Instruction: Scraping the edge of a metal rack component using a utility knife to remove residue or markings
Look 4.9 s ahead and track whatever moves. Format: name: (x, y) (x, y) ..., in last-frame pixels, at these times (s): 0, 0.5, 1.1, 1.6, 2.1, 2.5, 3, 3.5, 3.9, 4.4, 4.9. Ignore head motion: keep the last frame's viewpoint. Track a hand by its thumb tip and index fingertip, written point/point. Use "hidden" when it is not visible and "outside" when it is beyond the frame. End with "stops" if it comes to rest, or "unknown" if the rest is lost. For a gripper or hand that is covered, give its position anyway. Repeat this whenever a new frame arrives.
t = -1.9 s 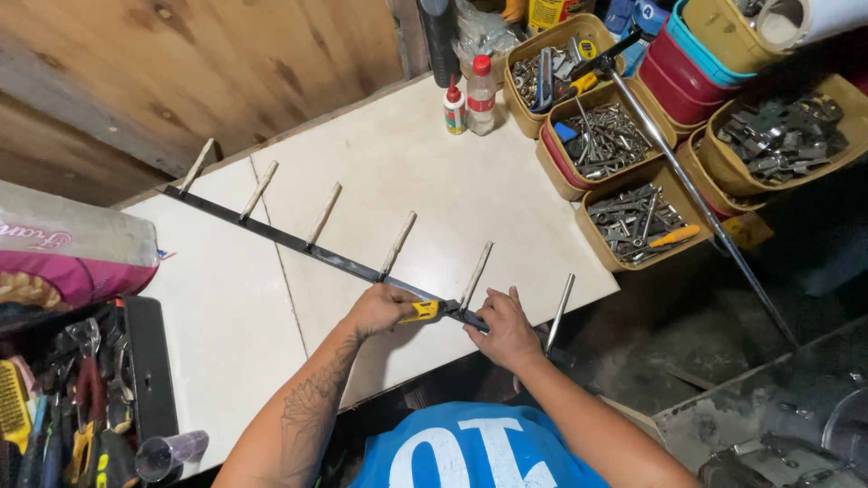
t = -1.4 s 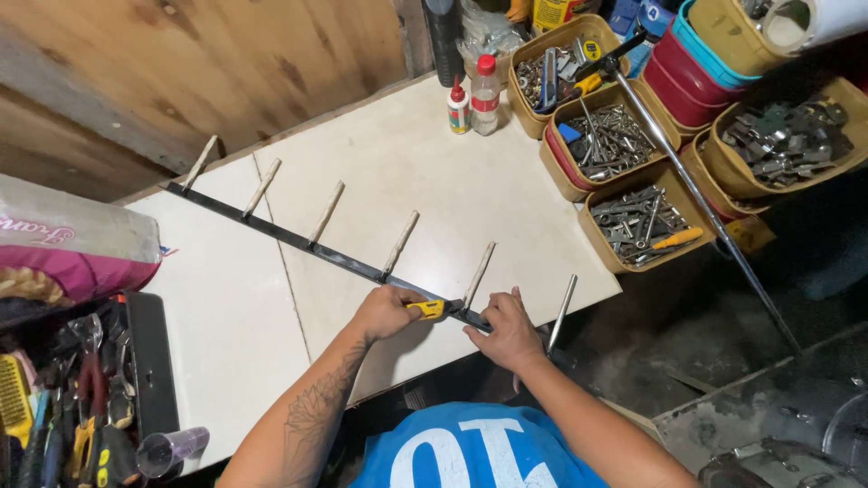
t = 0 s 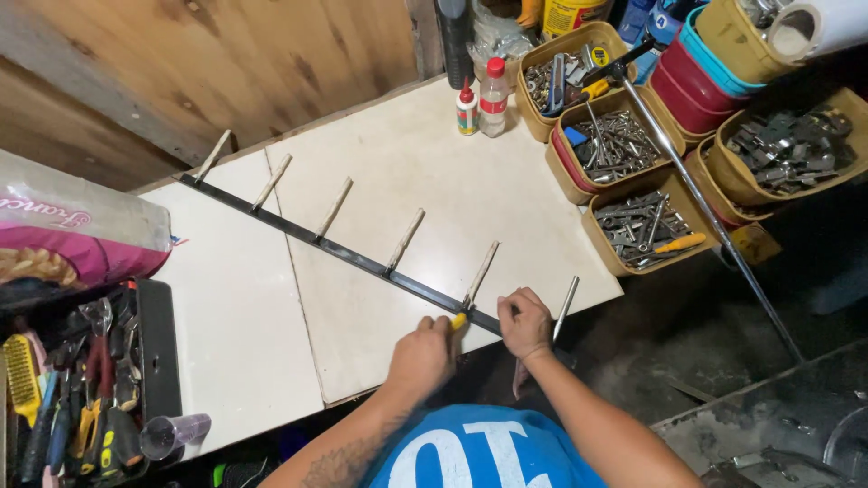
yellow utility knife: (458, 321) (426, 320) (445, 323) (444, 325) (449, 327) (447, 324) (447, 323) (445, 319) (423, 324) (388, 353) (373, 368)
left hand: (451, 347)/(446, 332) (421, 339)/(417, 330) (428, 343)/(436, 332) (431, 345)/(440, 337) (430, 352)/(444, 330) (433, 349)/(443, 328) (435, 349)/(441, 335) (432, 345)/(437, 326) (412, 347)/(415, 333) (384, 374)/(380, 355) (368, 389)/(366, 372)
right hand: (500, 298)/(503, 312) (463, 304)/(472, 309) (477, 309)/(481, 310) (475, 309)/(477, 306) (473, 317)/(475, 314) (464, 321)/(473, 322) (464, 316)/(474, 318) (463, 316)/(473, 318) (476, 311)/(471, 306) (467, 309)/(475, 309) (467, 295)/(466, 298)

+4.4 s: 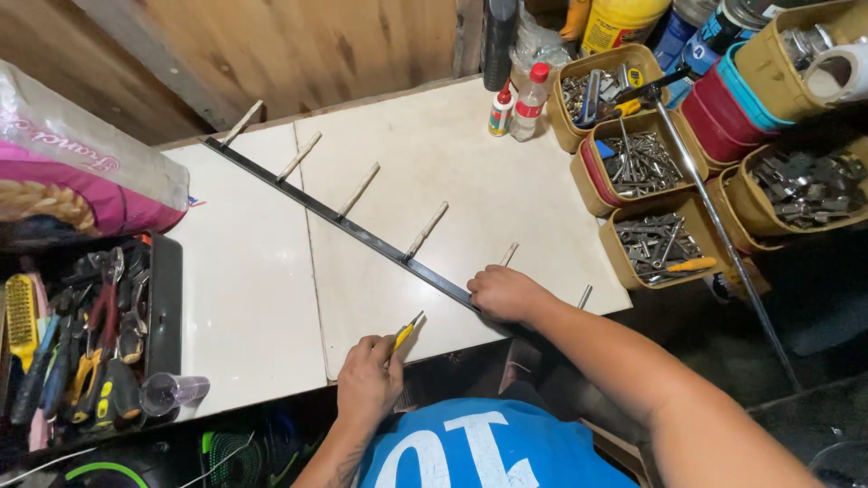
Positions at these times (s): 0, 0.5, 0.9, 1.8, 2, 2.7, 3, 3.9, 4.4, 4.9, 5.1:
yellow utility knife: (403, 335) (387, 349) (395, 338) (462, 304) (461, 305) (461, 307) (463, 310) (468, 299) (474, 299) (444, 303) (460, 300)
left hand: (397, 355)/(395, 337) (380, 368)/(379, 351) (393, 353)/(388, 336) (452, 318)/(450, 304) (453, 317)/(451, 304) (455, 315)/(454, 307) (455, 315)/(455, 309) (462, 305)/(460, 297) (463, 319)/(475, 303) (435, 323)/(437, 302) (451, 321)/(454, 297)
right hand: (481, 303)/(488, 304) (481, 290)/(479, 293) (488, 287)/(499, 294) (490, 299)/(488, 299) (488, 300)/(488, 303) (490, 298)/(492, 303) (490, 301)/(491, 303) (489, 300)/(488, 298) (497, 303)/(492, 299) (491, 285)/(492, 300) (491, 288)/(492, 297)

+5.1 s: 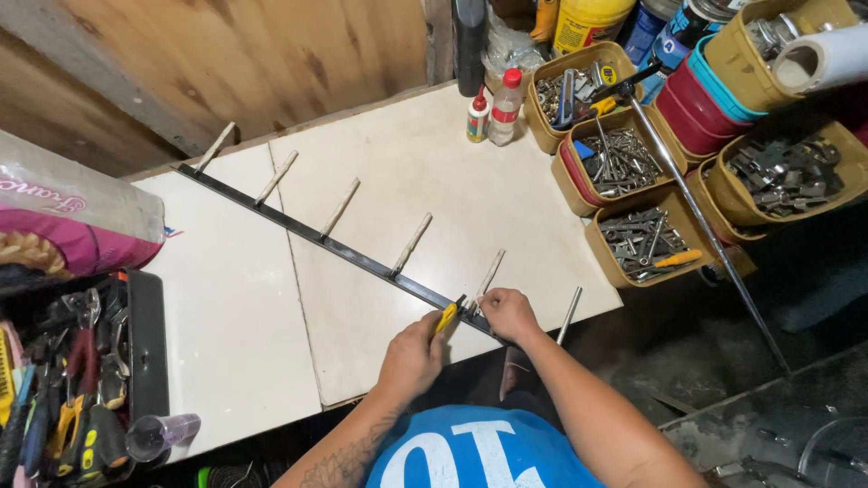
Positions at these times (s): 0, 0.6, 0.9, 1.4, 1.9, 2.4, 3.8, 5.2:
yellow utility knife: (448, 316) (463, 308) (465, 307) (463, 314) (466, 297) (469, 299) (466, 310) (452, 320)
left hand: (440, 338)/(441, 312) (457, 329)/(455, 309) (457, 333)/(458, 310) (453, 343)/(455, 319) (462, 318)/(460, 297) (462, 319)/(460, 298) (458, 335)/(458, 314) (447, 350)/(442, 320)

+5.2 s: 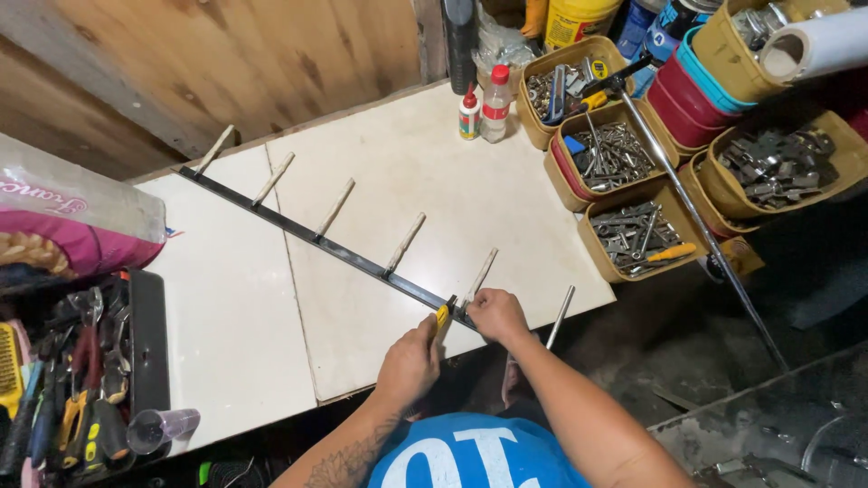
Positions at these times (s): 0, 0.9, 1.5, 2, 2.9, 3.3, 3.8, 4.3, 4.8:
yellow utility knife: (442, 316) (441, 318) (441, 318) (443, 316) (455, 301) (455, 303) (453, 310) (450, 318) (446, 322)
left hand: (437, 345)/(433, 316) (435, 344)/(432, 318) (435, 343)/(431, 318) (438, 334)/(436, 314) (449, 317)/(447, 298) (449, 322)/(449, 302) (447, 328)/(446, 309) (444, 336)/(442, 318) (443, 341)/(437, 323)
right hand: (471, 305)/(474, 309) (471, 300)/(474, 305) (475, 301)/(475, 306) (474, 298)/(473, 299) (475, 299)/(471, 299) (475, 299)/(473, 301) (476, 299)/(473, 302) (480, 299)/(482, 300) (489, 301)/(483, 304)

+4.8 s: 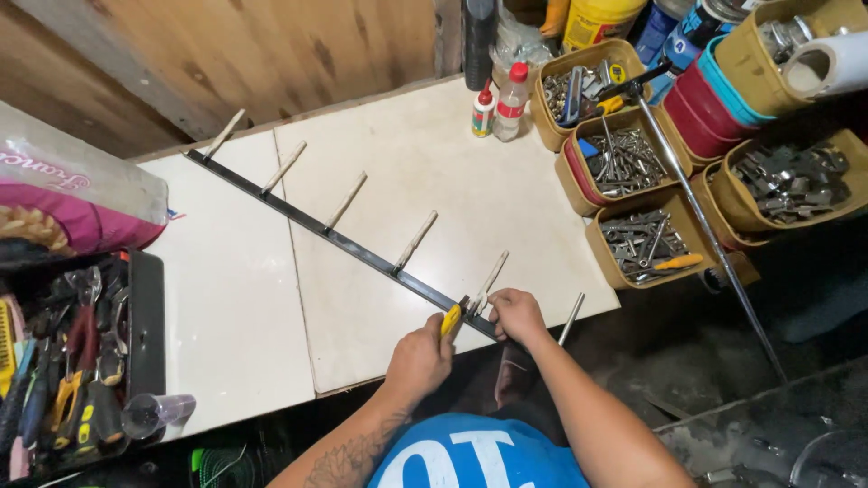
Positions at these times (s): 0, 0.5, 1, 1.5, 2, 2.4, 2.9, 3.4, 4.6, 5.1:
left hand: (448, 339)/(442, 321) (441, 340)/(438, 319) (443, 343)/(442, 322) (450, 350)/(456, 327) (451, 347)/(456, 324) (454, 346)/(459, 325) (444, 337)/(447, 314) (444, 334)/(443, 311) (455, 332)/(460, 313) (447, 336)/(458, 319)

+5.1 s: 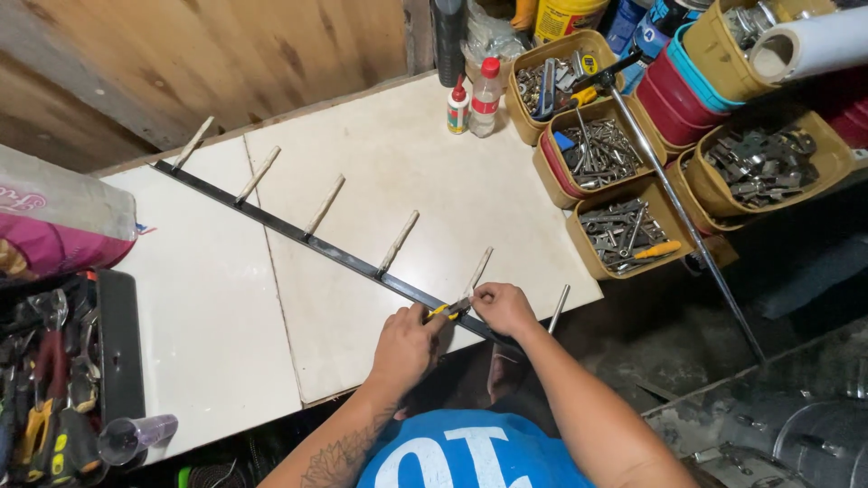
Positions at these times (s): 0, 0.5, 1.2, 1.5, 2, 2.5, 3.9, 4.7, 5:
yellow utility knife: (445, 312) (440, 308) (439, 307) (431, 309) stops
left hand: (433, 338)/(444, 321) (432, 332)/(440, 319) (429, 335)/(437, 317) (420, 337)/(428, 319) (415, 340)/(423, 325) (414, 342)/(423, 327) (419, 343)/(428, 326) stops
right hand: (473, 302)/(473, 299) (473, 302)/(474, 300) (475, 302)/(476, 298) (467, 299)/(468, 292) (466, 301)/(473, 294) (483, 289)/(485, 285) (476, 290)/(481, 288) (472, 285)/(478, 291) (475, 288)/(482, 295)

